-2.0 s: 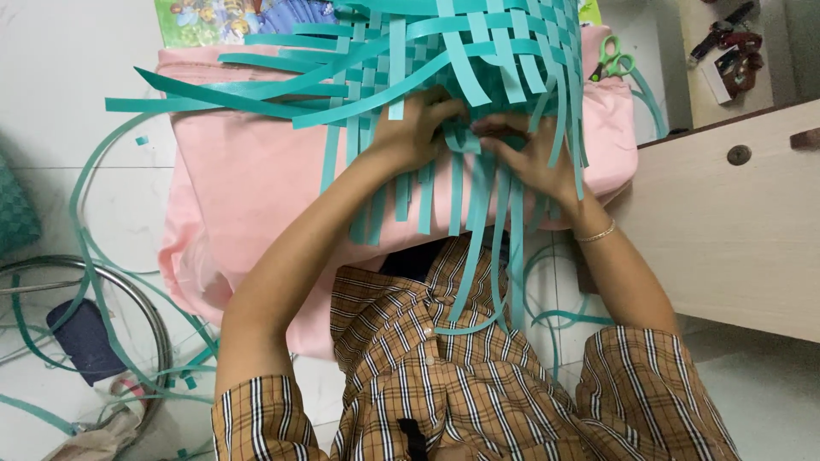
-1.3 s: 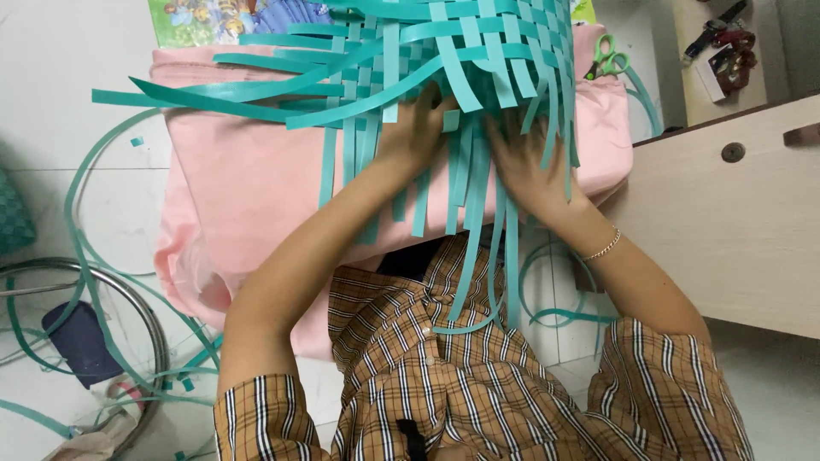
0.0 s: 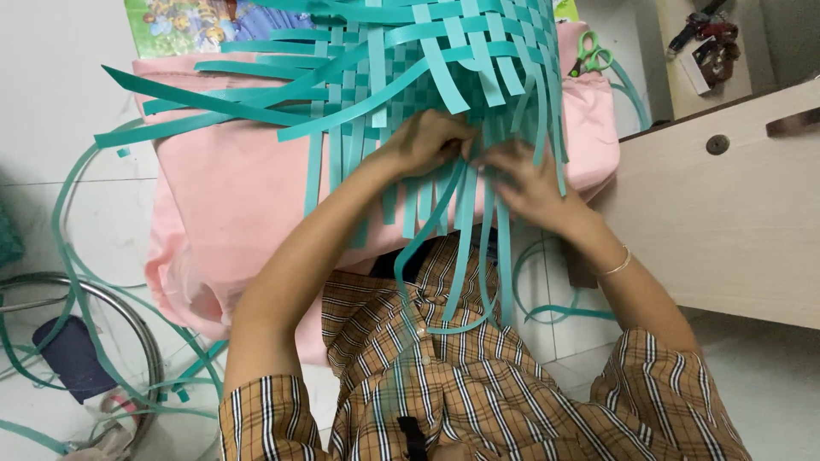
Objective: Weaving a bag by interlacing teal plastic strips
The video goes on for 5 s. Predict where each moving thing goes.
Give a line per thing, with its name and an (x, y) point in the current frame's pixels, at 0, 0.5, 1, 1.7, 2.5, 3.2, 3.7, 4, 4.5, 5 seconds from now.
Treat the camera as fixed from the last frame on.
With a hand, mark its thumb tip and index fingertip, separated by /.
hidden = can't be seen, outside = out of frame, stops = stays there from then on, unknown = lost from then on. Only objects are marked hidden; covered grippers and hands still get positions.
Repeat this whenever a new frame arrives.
left hand: (459, 149)/(467, 153) (452, 150)/(461, 156) (480, 151)/(460, 138) (468, 144)/(487, 133) (451, 155)/(453, 121) (431, 142)/(429, 134) (446, 147)/(447, 129) (438, 131)/(441, 124) (443, 128)/(451, 137) (344, 145)/(374, 101)
right hand: (487, 176)/(481, 155) (487, 189)/(485, 163) (495, 135)/(494, 133) (510, 167)/(500, 156) (519, 145)/(518, 144) (535, 132)/(534, 133) (540, 137)/(532, 143) (537, 136)/(536, 140) (539, 134)/(544, 124) (540, 136)/(558, 115)

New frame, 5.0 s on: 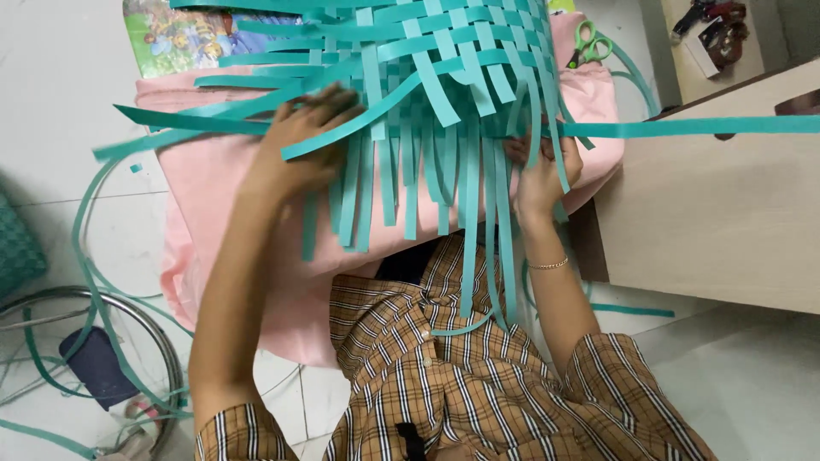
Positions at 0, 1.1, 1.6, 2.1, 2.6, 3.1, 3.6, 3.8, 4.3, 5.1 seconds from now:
left hand: (334, 150)/(361, 105) (365, 145)/(369, 110) (382, 150)/(399, 106) (382, 105)/(391, 131) (396, 130)/(393, 111) (479, 180)/(495, 125) (472, 159)/(478, 136) (465, 152)/(471, 145) (466, 166)/(460, 162) (467, 139)/(475, 128)
right hand: (531, 131)/(550, 109) (524, 131)/(520, 136) (521, 133)/(535, 126) (526, 129)/(526, 141) (506, 129)/(510, 121) (508, 142)/(503, 134) (506, 168)/(513, 167) (485, 184)/(503, 170) (511, 149)/(515, 136) (507, 192)/(485, 180)

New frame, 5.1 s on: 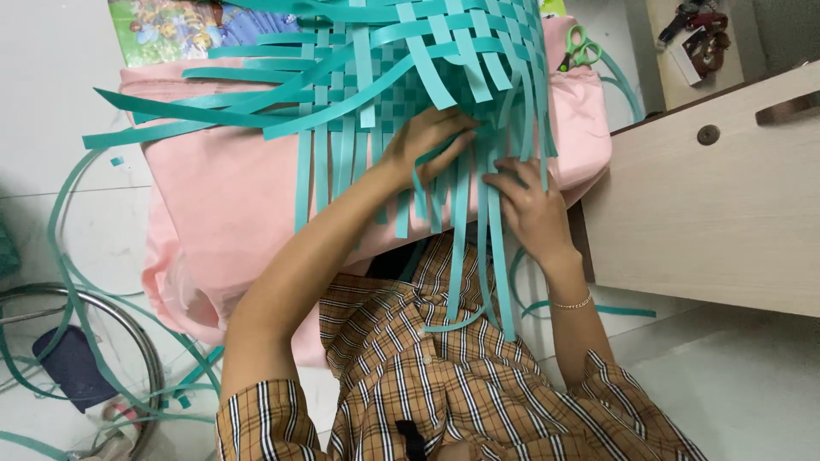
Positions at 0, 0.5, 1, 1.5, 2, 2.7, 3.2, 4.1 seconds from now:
left hand: (467, 137)/(475, 127) (470, 149)/(472, 142) (469, 151)/(472, 149) (481, 166)/(478, 140) (478, 161)/(502, 148) (471, 164)/(492, 142) (478, 145)/(472, 97) (456, 111)/(463, 112)
right hand: (505, 190)/(483, 178) (509, 133)/(508, 134) (482, 121)/(493, 135) (502, 154)/(497, 132) (503, 155)/(513, 117) (515, 140)/(515, 119) (506, 135)/(518, 156) (517, 145)/(538, 122)

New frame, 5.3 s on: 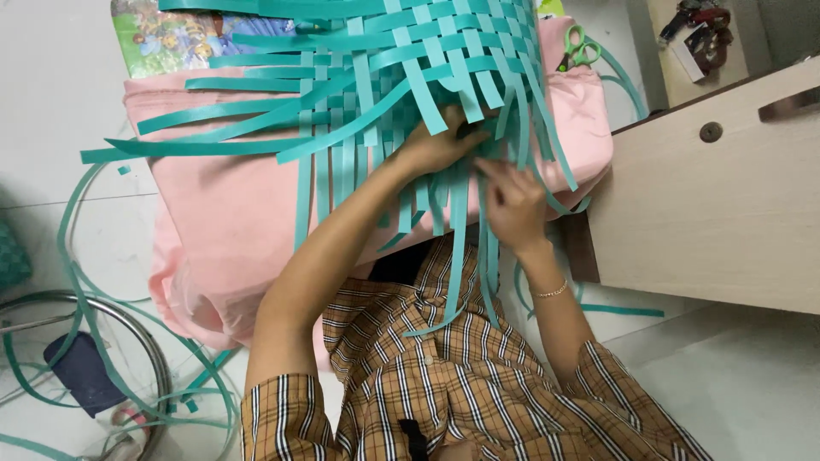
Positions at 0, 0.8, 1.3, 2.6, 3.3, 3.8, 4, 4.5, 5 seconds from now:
left hand: (500, 131)/(482, 132) (471, 133)/(470, 126) (473, 141)/(468, 132) (467, 151)/(482, 103) (457, 110)/(465, 111) (452, 100)/(468, 79) (448, 101)/(457, 70) (439, 91)/(451, 76) (437, 92)/(451, 85)
right hand: (491, 176)/(474, 163) (501, 176)/(518, 162) (479, 154)/(488, 124) (455, 169)/(478, 119) (454, 169)/(467, 130) (452, 161)/(457, 133) (455, 164)/(456, 141) (463, 163)/(460, 146) (472, 163)/(476, 136)

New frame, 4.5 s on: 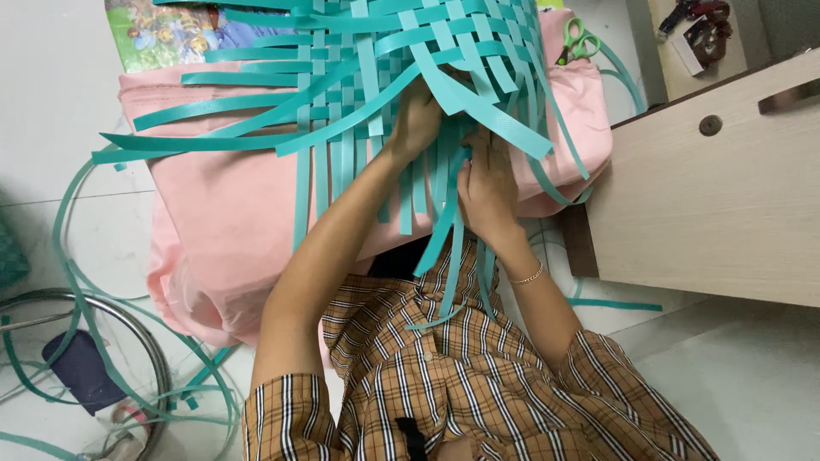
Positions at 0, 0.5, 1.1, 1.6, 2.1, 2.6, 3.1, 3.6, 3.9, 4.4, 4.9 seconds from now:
left hand: (440, 84)/(453, 68) (439, 85)/(453, 78) (471, 149)/(489, 134) (483, 133)/(482, 113) (524, 133)/(514, 112) (521, 126)/(501, 102) (525, 114)/(517, 106) (505, 110)/(506, 78) (485, 125)/(513, 99) (507, 109)/(504, 86) (482, 108)/(498, 93)
right hand: (465, 157)/(462, 139) (474, 157)/(478, 130) (503, 149)/(536, 120) (510, 155)/(510, 149) (519, 152)/(518, 137) (521, 147)/(525, 129) (534, 162)/(536, 120) (516, 163)/(540, 142) (513, 155)/(521, 133) (519, 166)/(528, 127) (524, 120)/(575, 96)

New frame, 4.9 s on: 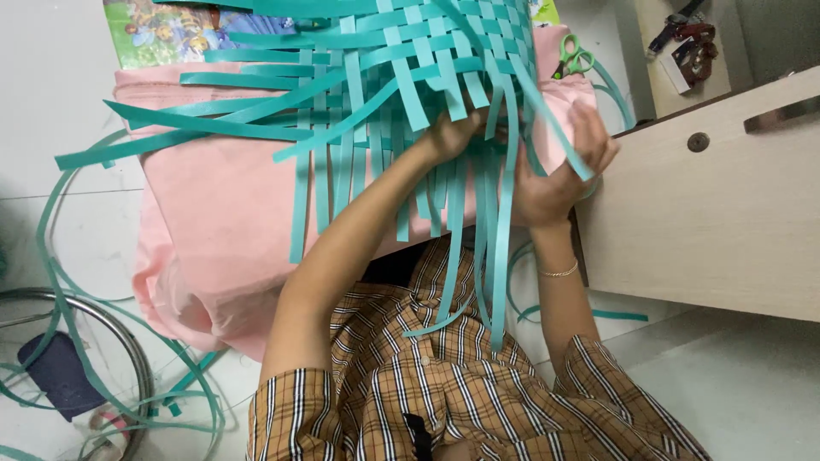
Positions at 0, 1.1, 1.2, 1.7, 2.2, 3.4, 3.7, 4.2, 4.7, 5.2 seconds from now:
partly woven teal plastic strip bag: (414, 74) (416, 66) (420, 64) (425, 59) (429, 61) (420, 75) (420, 70) (424, 64) (417, 63) (423, 63)
left hand: (478, 116)/(494, 103) (490, 107)/(494, 102) (487, 102)/(490, 105) (467, 97)/(473, 90) (415, 131)/(418, 124) (414, 125)/(411, 132) (488, 126)/(499, 100) (523, 133)/(518, 103) (514, 109)/(515, 92) (522, 104)/(522, 75)
right hand: (520, 128)/(570, 107) (534, 68)/(536, 32) (536, 68)/(536, 34) (548, 78)/(545, 43) (537, 107)/(546, 51) (535, 121)/(543, 66) (531, 119)/(541, 86) (567, 106)/(554, 69) (531, 127)/(545, 74) (544, 122)/(529, 90)

